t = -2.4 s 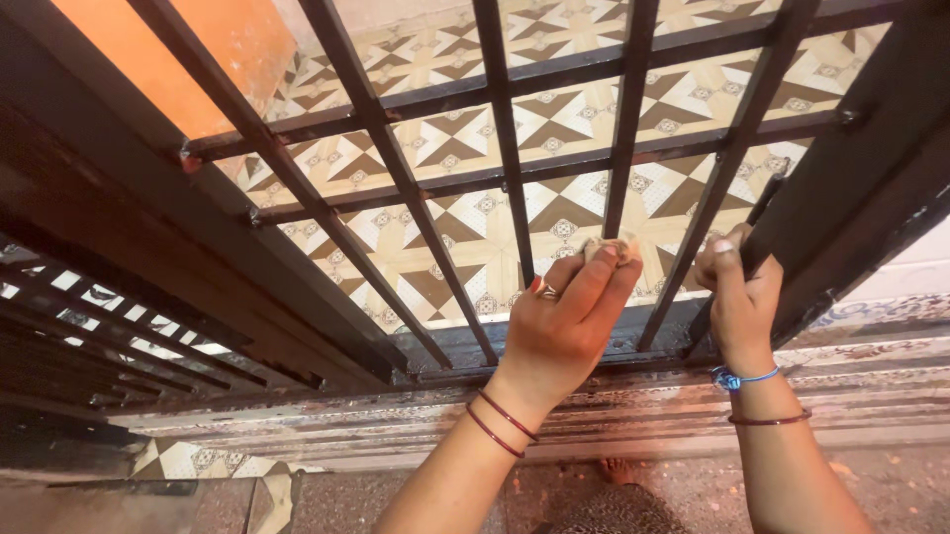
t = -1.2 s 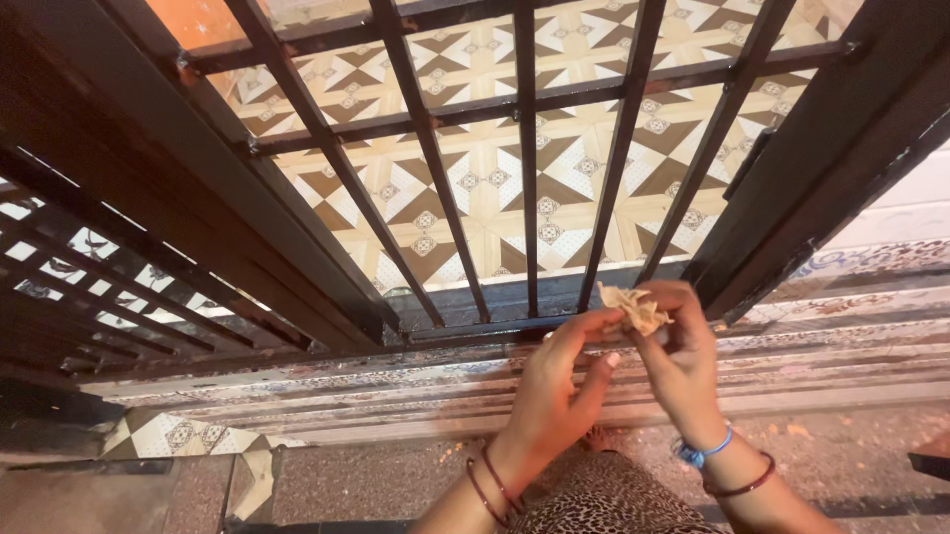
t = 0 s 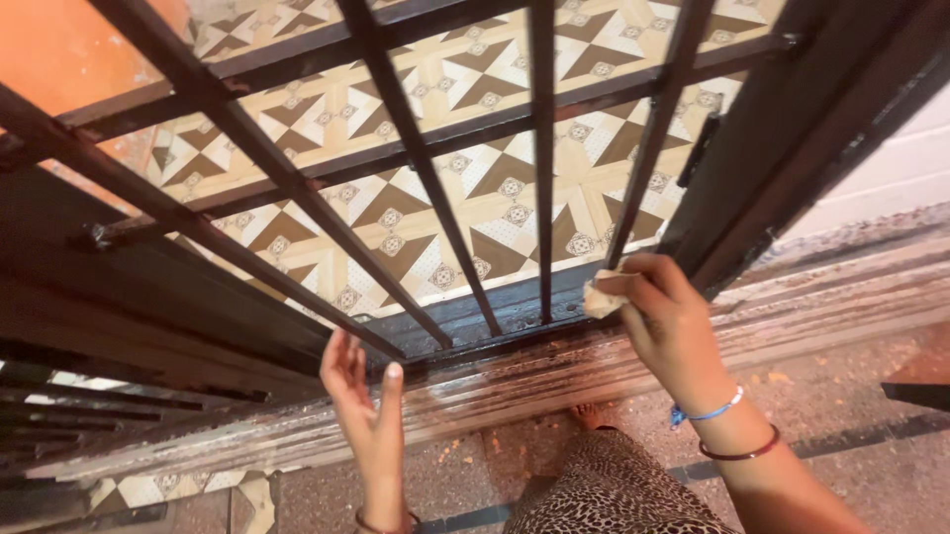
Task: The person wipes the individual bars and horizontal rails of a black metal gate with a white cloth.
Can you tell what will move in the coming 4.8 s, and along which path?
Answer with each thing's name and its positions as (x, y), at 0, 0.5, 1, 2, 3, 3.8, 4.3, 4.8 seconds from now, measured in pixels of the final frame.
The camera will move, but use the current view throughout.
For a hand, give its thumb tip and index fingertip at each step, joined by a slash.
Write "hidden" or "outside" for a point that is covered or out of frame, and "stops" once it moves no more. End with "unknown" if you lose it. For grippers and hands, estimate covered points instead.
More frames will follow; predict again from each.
white cloth: (603, 295) (607, 329) (739, 164) (665, 241) (795, 162) (699, 145) (657, 242) (632, 285)
left hand: (397, 363)/(343, 334) (407, 325)/(403, 330) (406, 330)/(400, 336) (407, 331)/(400, 332) (408, 331)/(399, 328) (402, 337)/(392, 333) (406, 334)/(395, 328) (410, 333)/(398, 324)
right hand: (628, 302)/(607, 285) (622, 338)/(605, 318) (741, 194)/(731, 157) (651, 257)/(653, 235) (810, 190)/(797, 135) (681, 174)/(687, 146) (639, 259)/(649, 238) (629, 305)/(631, 290)

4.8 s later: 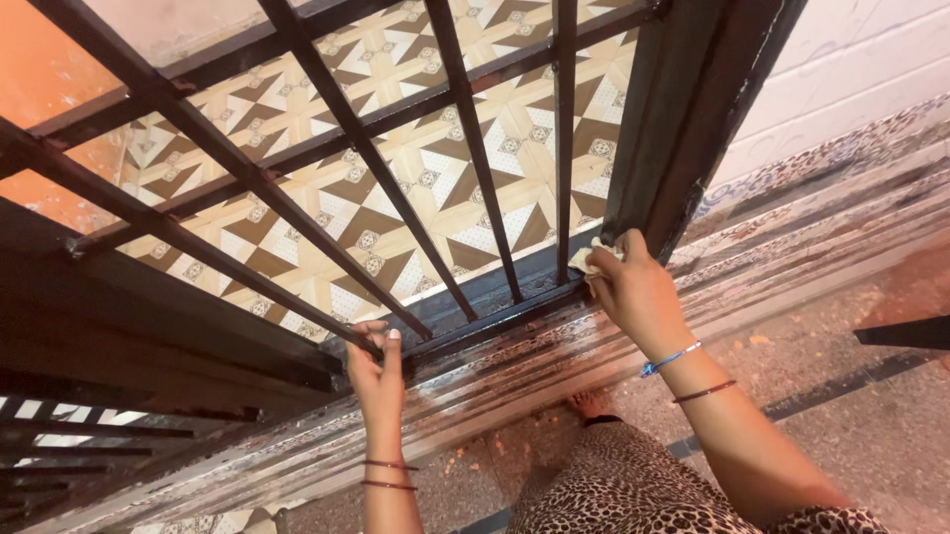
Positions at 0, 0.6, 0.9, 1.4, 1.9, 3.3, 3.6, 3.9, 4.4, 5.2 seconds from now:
white cloth: (592, 258) (603, 193) (608, 79) (585, 190) (584, 257) (547, 228) (545, 275) (546, 273) (568, 232) (464, 222)
right hand: (592, 277)/(592, 263) (615, 228)/(599, 209) (598, 111)/(614, 112) (613, 213)/(595, 206) (609, 287)/(581, 264) (552, 211)/(548, 212) (551, 267)/(553, 260) (559, 294)/(562, 272) (590, 249)/(573, 207) (463, 197)/(468, 190)

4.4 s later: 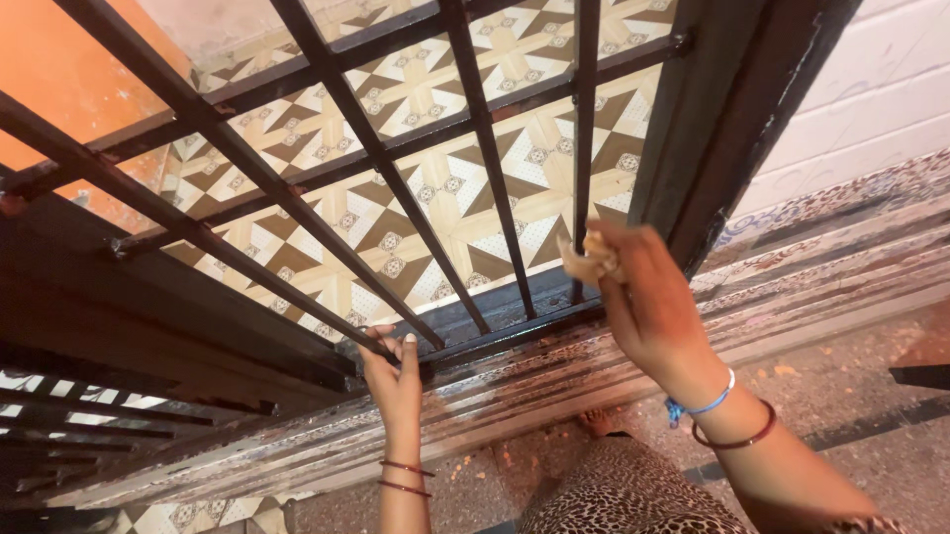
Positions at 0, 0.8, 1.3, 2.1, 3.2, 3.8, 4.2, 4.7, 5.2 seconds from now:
white cloth: (589, 257) (486, 237) (520, 317) (525, 404) (435, 198) (489, 322) (521, 334) (415, 299) (397, 234)
left hand: (409, 337)/(390, 329) (408, 338)/(392, 330) (411, 338)/(396, 330) (416, 338)/(398, 329) (420, 337)/(403, 327) (424, 341)/(406, 331) (425, 340)/(408, 330) stops
right hand: (611, 275)/(596, 232) (487, 213)/(492, 206) (519, 306)/(527, 292) (535, 400)/(509, 374) (431, 208)/(430, 169) (492, 325)/(494, 301) (525, 334)/(511, 321) (420, 288)/(393, 249) (375, 231)/(362, 237)

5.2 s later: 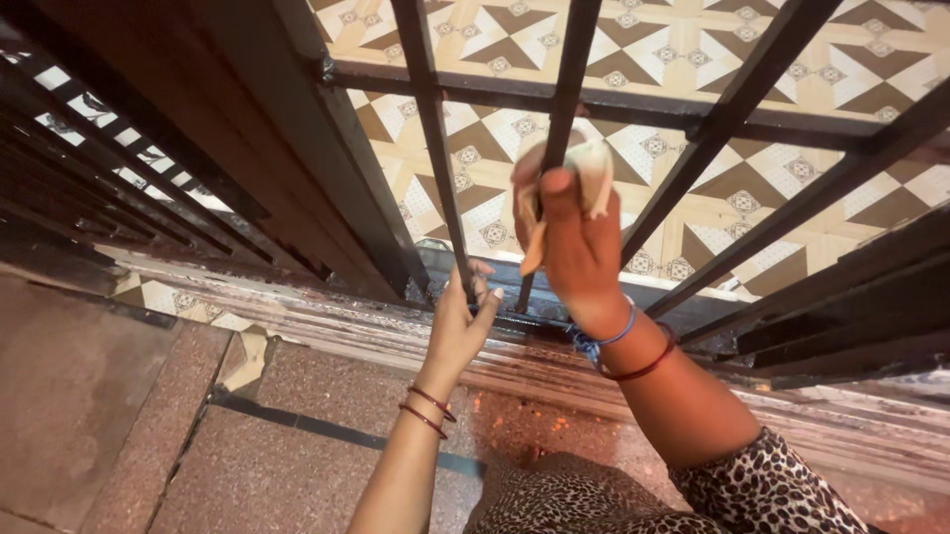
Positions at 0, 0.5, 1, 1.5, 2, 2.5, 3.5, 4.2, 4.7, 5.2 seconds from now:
white cloth: (572, 185) (536, 231) (517, 305) (500, 365) (465, 380) (459, 192) (464, 303) (478, 373) (518, 241) (567, 195)
left hand: (497, 293)/(486, 271) (489, 290)/(480, 270) (485, 291)/(477, 272) (492, 288)/(479, 271) (491, 303)/(485, 282) (505, 322)/(497, 269) (489, 314)/(490, 284) (485, 366)/(507, 334) (514, 245)/(498, 153) (560, 212)/(549, 99)
right hand: (556, 171)/(521, 167) (525, 227)/(514, 233) (506, 318)/(508, 290) (518, 365)/(506, 335) (475, 367)/(462, 361) (477, 207)/(501, 150) (471, 314)/(481, 264) (763, 305)/(839, 254) (791, 252)/(777, 252) (805, 250)/(787, 260)

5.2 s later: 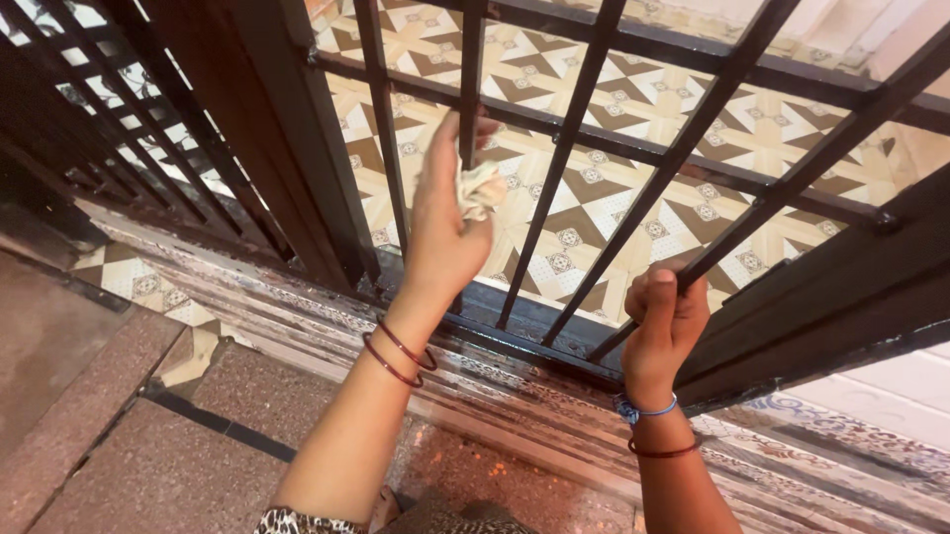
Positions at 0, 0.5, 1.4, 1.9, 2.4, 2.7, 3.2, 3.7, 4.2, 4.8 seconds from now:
white cloth: (478, 188) (469, 160) (463, 225) (467, 243) (465, 264) (462, 277) (468, 320) (497, 279) (542, 215) (528, 247)
left hand: (475, 205)/(467, 109) (501, 135)/(509, 90) (474, 217)/(500, 186) (472, 225)/(484, 203) (469, 246)/(474, 229) (467, 262)/(471, 237) (473, 305)/(443, 255) (524, 260)/(459, 192) (571, 175)/(572, 180) (551, 203)/(562, 191)
right hand: (666, 274)/(656, 283) (674, 285)/(660, 288) (604, 305)/(599, 311) (607, 312)/(601, 321) (606, 309)/(599, 323) (605, 311)/(599, 323) (603, 313)/(594, 327) (599, 315)/(590, 326) stops

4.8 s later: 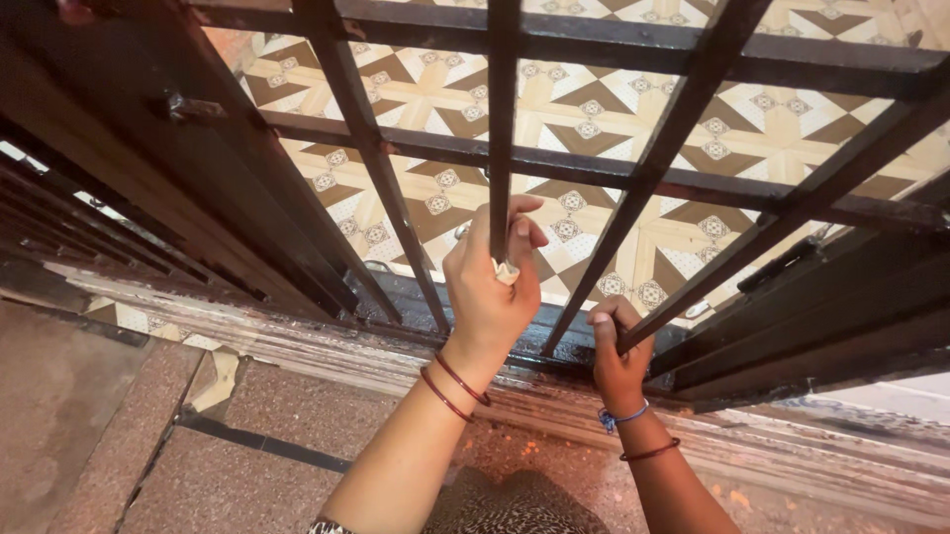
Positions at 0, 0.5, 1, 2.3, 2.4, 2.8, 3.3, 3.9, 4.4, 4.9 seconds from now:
white cloth: (506, 273) (507, 301) (498, 346) (587, 264) (585, 265) (578, 289) (576, 319) (469, 398) (202, 177) (248, 163)
left hand: (525, 218)/(535, 200) (514, 267)/(516, 247) (522, 326)/(482, 285) (635, 217)/(643, 206) (630, 219)/(644, 207) (604, 248)/(629, 223) (615, 298)/(595, 280) (505, 382)/(492, 374) (226, 201)/(206, 181) (278, 208)/(287, 186)
right hand: (601, 313)/(595, 327) (599, 311)/(594, 324) (601, 310)/(591, 321) (590, 323)/(587, 325) (590, 323)/(587, 327) (591, 320)/(592, 323) (604, 310)/(597, 315) (609, 311)/(596, 325) (621, 318)/(605, 330) (651, 316)/(639, 323)

